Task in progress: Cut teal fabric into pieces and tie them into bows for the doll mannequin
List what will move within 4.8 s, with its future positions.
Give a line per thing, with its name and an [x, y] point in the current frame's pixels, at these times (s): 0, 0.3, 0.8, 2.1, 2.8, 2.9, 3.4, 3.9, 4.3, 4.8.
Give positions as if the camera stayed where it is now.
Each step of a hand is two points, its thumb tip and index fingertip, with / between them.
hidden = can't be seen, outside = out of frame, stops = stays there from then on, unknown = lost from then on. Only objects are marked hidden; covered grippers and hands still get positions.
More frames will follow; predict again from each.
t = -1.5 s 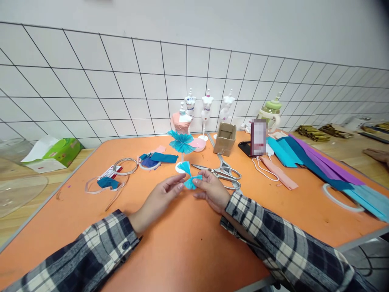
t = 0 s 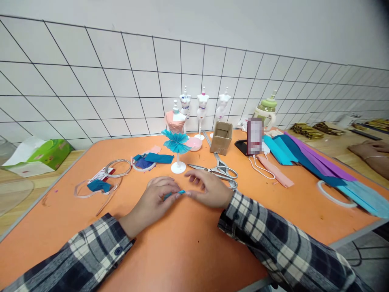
teal pleated fabric bow: [177, 193] [169, 186] [152, 173] [163, 186] [161, 190] [161, 189] [157, 178] [157, 179] [156, 179] [161, 182]
silver scissors: [213, 172] [209, 172] [191, 176] [189, 185] [189, 184] [192, 180] [205, 175] [202, 179] stops
left hand: [180, 192]/[181, 194] [174, 181]/[174, 184] [155, 167]/[157, 169] [169, 182]/[170, 182] [170, 180]/[170, 183] [168, 177]/[169, 179] [154, 167]/[159, 167] [155, 167]/[159, 168] [155, 168]/[158, 169] [164, 169]/[166, 175]
right hand: [188, 191]/[186, 177] [217, 177]/[210, 166] [200, 190]/[196, 176] [189, 206]/[192, 186] [191, 201]/[193, 184] [197, 194]/[197, 179] [216, 179]/[208, 171] [208, 183]/[200, 170] [174, 193]/[171, 195] [222, 129]/[216, 126]

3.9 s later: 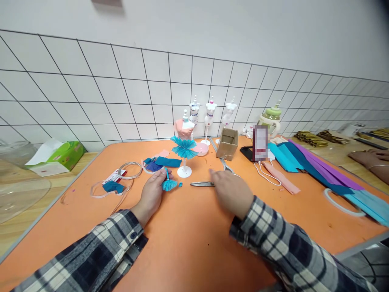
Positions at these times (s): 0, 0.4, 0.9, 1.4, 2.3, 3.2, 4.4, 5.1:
teal pleated fabric bow: [168, 182] [167, 181] [172, 184] [172, 184] [190, 193] [183, 189] [185, 197] [186, 185]
left hand: [167, 170]/[170, 172] [167, 171]/[168, 172] [176, 172]/[177, 178] [176, 173]/[176, 180] [190, 193]/[193, 193] [187, 191]/[186, 179] [187, 184]/[181, 188] [189, 187]/[187, 188]
right hand: [217, 187]/[208, 174] [183, 196]/[181, 198] [229, 136]/[223, 132] [228, 143]/[222, 138] [190, 186]/[188, 179] [189, 188]/[189, 188] [188, 193]/[186, 186] [191, 188]/[192, 187]

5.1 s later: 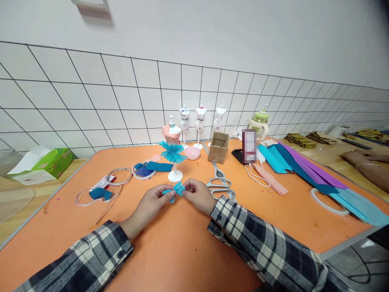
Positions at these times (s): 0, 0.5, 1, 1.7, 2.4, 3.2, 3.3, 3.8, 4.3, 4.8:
teal pleated fabric bow: [176, 191] [173, 198] [171, 188] [170, 188] [172, 191] [175, 197] [175, 195] [175, 194] [179, 187] [171, 155]
left hand: [178, 193]/[177, 194] [179, 199]/[177, 190] [174, 191]/[176, 191] [178, 193]/[179, 194] [175, 189]/[177, 192] [180, 194]/[177, 179] [178, 193]/[178, 187] [178, 195]/[178, 186] [182, 170]/[176, 166] [176, 170]/[176, 169]
right hand: [180, 193]/[181, 192] [180, 192]/[181, 194] [177, 191]/[180, 191] [180, 186]/[182, 190] [177, 193]/[176, 194] [177, 192]/[180, 192] [176, 192]/[181, 193] [175, 198]/[175, 194] [181, 189]/[179, 186] [174, 155]/[175, 154]

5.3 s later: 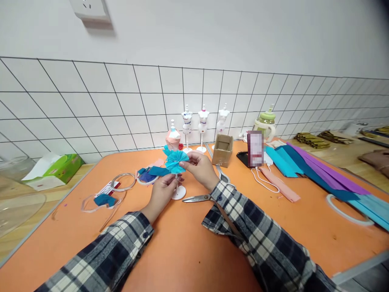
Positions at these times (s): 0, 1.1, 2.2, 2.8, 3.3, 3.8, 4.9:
teal pleated fabric bow: [176, 161] [178, 162] [183, 168] [178, 164] [176, 163] [179, 167] [176, 168]
doll mannequin with pink top and teal skirt: [174, 151] [177, 152] [185, 156] [179, 153] [177, 152] [180, 155] [182, 155]
left hand: [182, 177]/[182, 178] [181, 179]/[182, 180] [184, 187]/[185, 193] [184, 184]/[185, 187] [183, 181]/[183, 186] [183, 183]/[183, 189] [178, 180]/[180, 184]
right hand: [179, 163]/[181, 162] [181, 164]/[183, 162] [183, 171]/[181, 150] [183, 167]/[188, 171] [185, 166]/[190, 164] [194, 154]/[191, 157] [180, 180]/[171, 172]

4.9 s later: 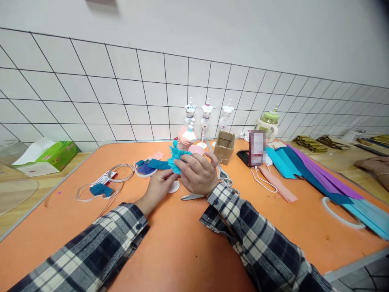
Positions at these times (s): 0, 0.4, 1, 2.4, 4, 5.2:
teal pleated fabric bow: [177, 161] [172, 155] [169, 156] [181, 148] stops
doll mannequin with pink top and teal skirt: [183, 149] [172, 144] [168, 146] [180, 141] stops
left hand: [178, 174]/[179, 179] [175, 171]/[173, 174] [176, 170]/[173, 174] [177, 181]/[179, 177] [181, 189]/[182, 177] [182, 190]/[183, 177]
right hand: [181, 174]/[172, 165] [180, 178]/[172, 172] [174, 190]/[168, 186] [185, 198]/[183, 194] [239, 161]/[239, 161] unknown

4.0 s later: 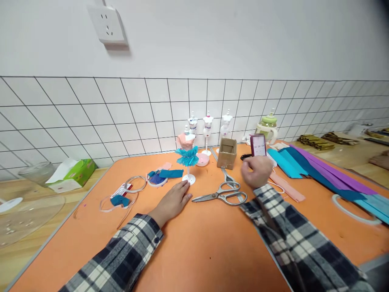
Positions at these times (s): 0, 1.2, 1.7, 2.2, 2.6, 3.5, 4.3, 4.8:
dark teal fabric sheet: [313, 173] hidden [311, 161] [312, 160] [305, 170] stops

